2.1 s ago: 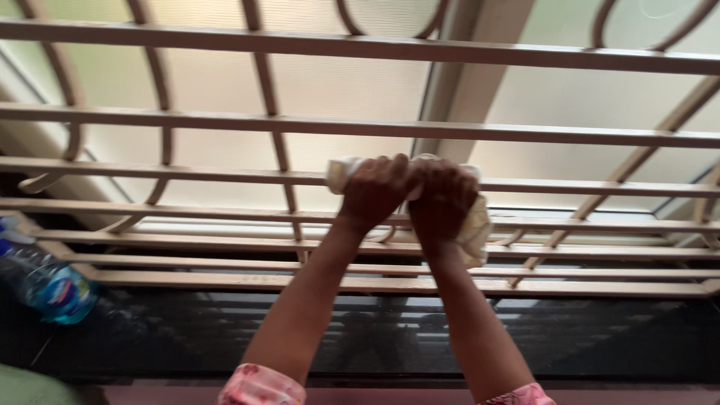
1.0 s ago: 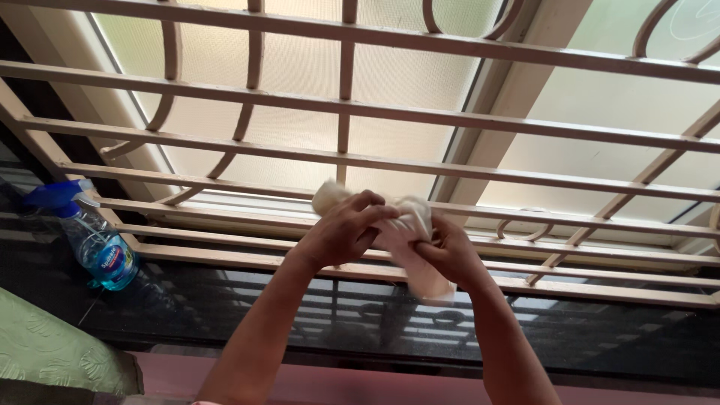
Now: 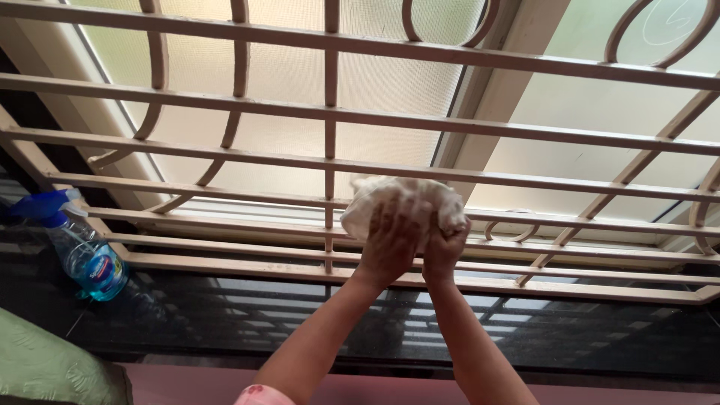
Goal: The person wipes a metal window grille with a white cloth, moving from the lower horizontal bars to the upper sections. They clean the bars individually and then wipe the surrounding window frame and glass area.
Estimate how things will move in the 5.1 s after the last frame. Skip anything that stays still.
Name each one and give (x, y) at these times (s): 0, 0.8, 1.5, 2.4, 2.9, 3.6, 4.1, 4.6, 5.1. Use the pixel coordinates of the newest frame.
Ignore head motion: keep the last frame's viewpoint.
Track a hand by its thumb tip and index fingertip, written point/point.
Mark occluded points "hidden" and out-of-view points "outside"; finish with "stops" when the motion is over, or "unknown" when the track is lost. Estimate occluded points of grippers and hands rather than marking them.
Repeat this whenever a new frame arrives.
white cloth: (405, 207) (417, 211) (417, 216) (413, 226) (409, 210) (464, 214) (466, 233) (465, 212) (497, 221)
left hand: (417, 236)/(420, 204) (415, 234)/(408, 201) (410, 209)/(413, 196) (401, 234)/(399, 222) (402, 202)/(405, 190) (458, 230)/(453, 210) (462, 237)/(458, 231) (456, 208)/(461, 189) (522, 232)/(532, 200)
right hand: (435, 212)/(452, 208) (417, 241)/(426, 213) (414, 214)/(428, 201) (410, 236)/(406, 220) (410, 209)/(419, 195) (466, 227)/(475, 213) (475, 249)/(466, 232) (476, 210)/(475, 192) (532, 233)/(540, 207)

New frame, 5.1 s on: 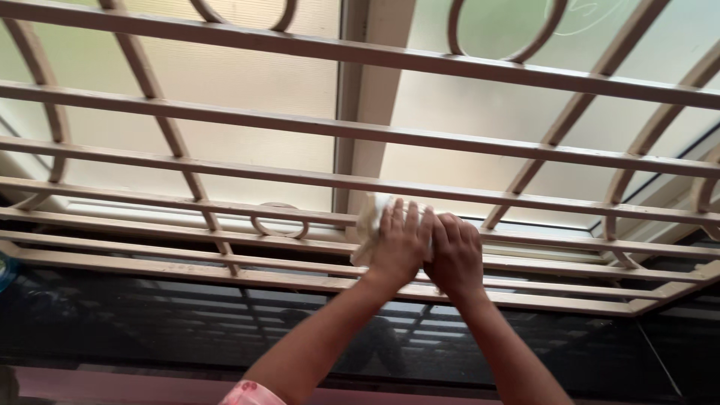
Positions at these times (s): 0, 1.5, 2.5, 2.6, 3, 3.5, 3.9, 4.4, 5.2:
white cloth: (391, 227) (406, 227) (422, 254) (425, 256) (407, 255) (401, 255) (366, 293) (340, 245) (324, 245)
left hand: (419, 239)/(427, 206) (442, 227)/(448, 205) (419, 280)/(434, 258) (422, 277)/(430, 252) (420, 264)/(423, 228) (411, 265)/(415, 244) (377, 323)/(382, 287) (345, 258)/(346, 235) (343, 247)/(342, 226)
right hand: (424, 241)/(431, 214) (433, 242)/(445, 218) (446, 278)/(439, 255) (444, 282)/(441, 255) (427, 258)/(443, 236) (427, 272)/(429, 246) (389, 319)/(384, 283) (366, 275)/(355, 240) (346, 246)/(351, 229)

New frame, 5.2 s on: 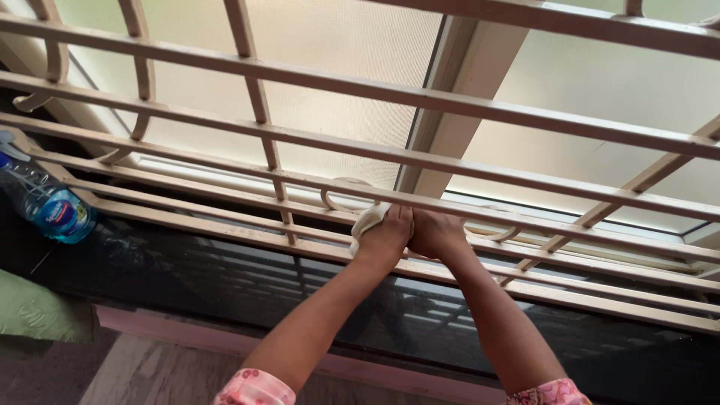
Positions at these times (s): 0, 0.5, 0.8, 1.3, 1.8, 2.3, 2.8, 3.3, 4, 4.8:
white cloth: (382, 226) (367, 235) (335, 224) (343, 224) (342, 216) (338, 235) (334, 236) (349, 245) (344, 238) (430, 256)
left hand: (402, 230)/(402, 208) (362, 251)/(377, 232) (325, 232)/(326, 204) (332, 232)/(336, 213) (332, 209)/(333, 209) (327, 247)/(335, 222) (338, 242)/(342, 222) (334, 264)/(342, 239) (352, 262)/(351, 228) (427, 282)/(427, 254)
right hand: (406, 230)/(412, 212) (380, 249)/(381, 222) (351, 236)/(349, 206) (337, 246)/(345, 205) (345, 216)/(349, 203) (351, 241)/(345, 212) (347, 250)/(348, 227) (342, 261)/(347, 233) (356, 253)/(358, 232) (424, 270)/(429, 249)

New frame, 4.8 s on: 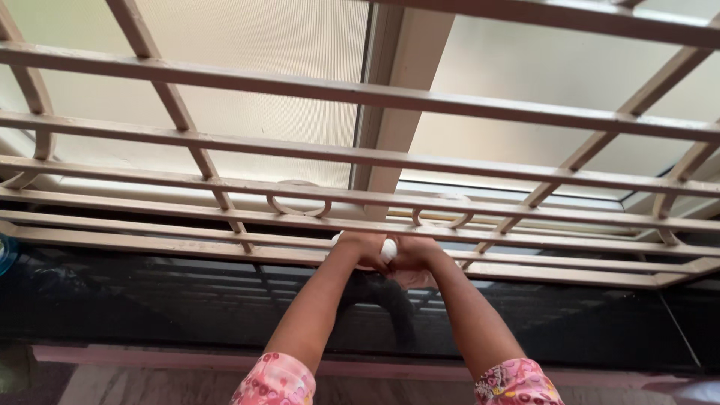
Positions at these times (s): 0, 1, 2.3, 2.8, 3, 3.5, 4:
white cloth: (389, 253) (355, 273) (229, 102) (317, 81) (358, 103) outside outside
left hand: (387, 281)/(386, 251) (357, 279)/(332, 250) (224, 67)/(206, 45) (354, 121)/(358, 71) (380, 118)/(401, 80) outside outside
right hand: (385, 268)/(388, 246) (365, 314)/(359, 272) (495, 71)/(496, 112) (498, 90)/(504, 89) (607, 24)/(629, 17) outside outside

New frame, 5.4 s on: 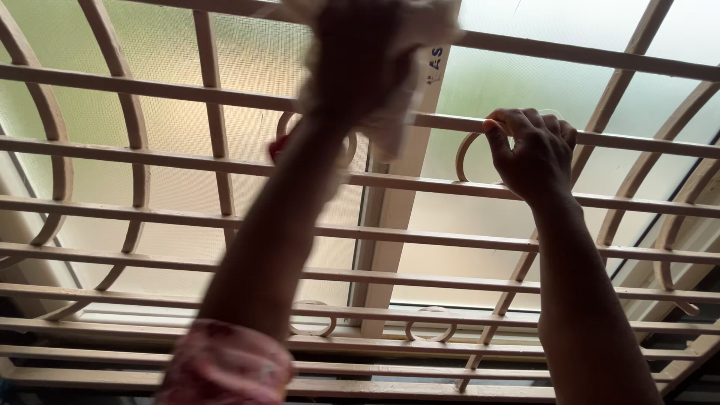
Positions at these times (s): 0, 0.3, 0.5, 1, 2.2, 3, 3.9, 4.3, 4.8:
white cloth: (377, 68) (268, 70) (264, 71) (469, 74) (495, 99) (493, 60) (474, 78) (592, 87) (434, 73)
left hand: (416, 48)/(403, 15) (308, 35)/outside (306, 31)/outside (536, 37)/(511, 7) (462, 33)/(456, 20) (304, 18)/outside (323, 11)/outside (326, 11)/outside (319, 7)/outside
right hand: (486, 127)/(496, 120) (487, 128)/(496, 121) (514, 121)/(523, 103) (596, 46)/(608, 37) (481, 74)/(500, 43) (464, 61)/outside (424, 34)/(447, 13) (528, 70)/(561, 56) (378, 20)/outside

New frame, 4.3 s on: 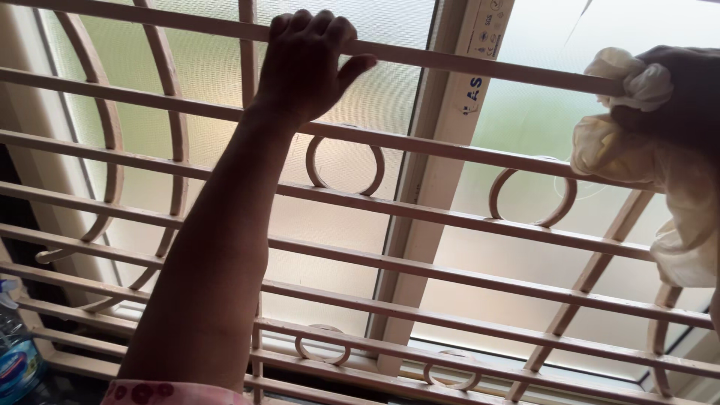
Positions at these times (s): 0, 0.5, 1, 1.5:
white cloth: (647, 152) (474, 124) (457, 129) (630, 148)
left hand: (375, 63)/(344, 41) (369, 59)/(341, 51) (368, 65)/(341, 58) (366, 60)/(337, 53)
right hand: (574, 130)/(612, 118) (424, 72)/(439, 54) (411, 67)/(430, 68) (594, 113)/(621, 116)

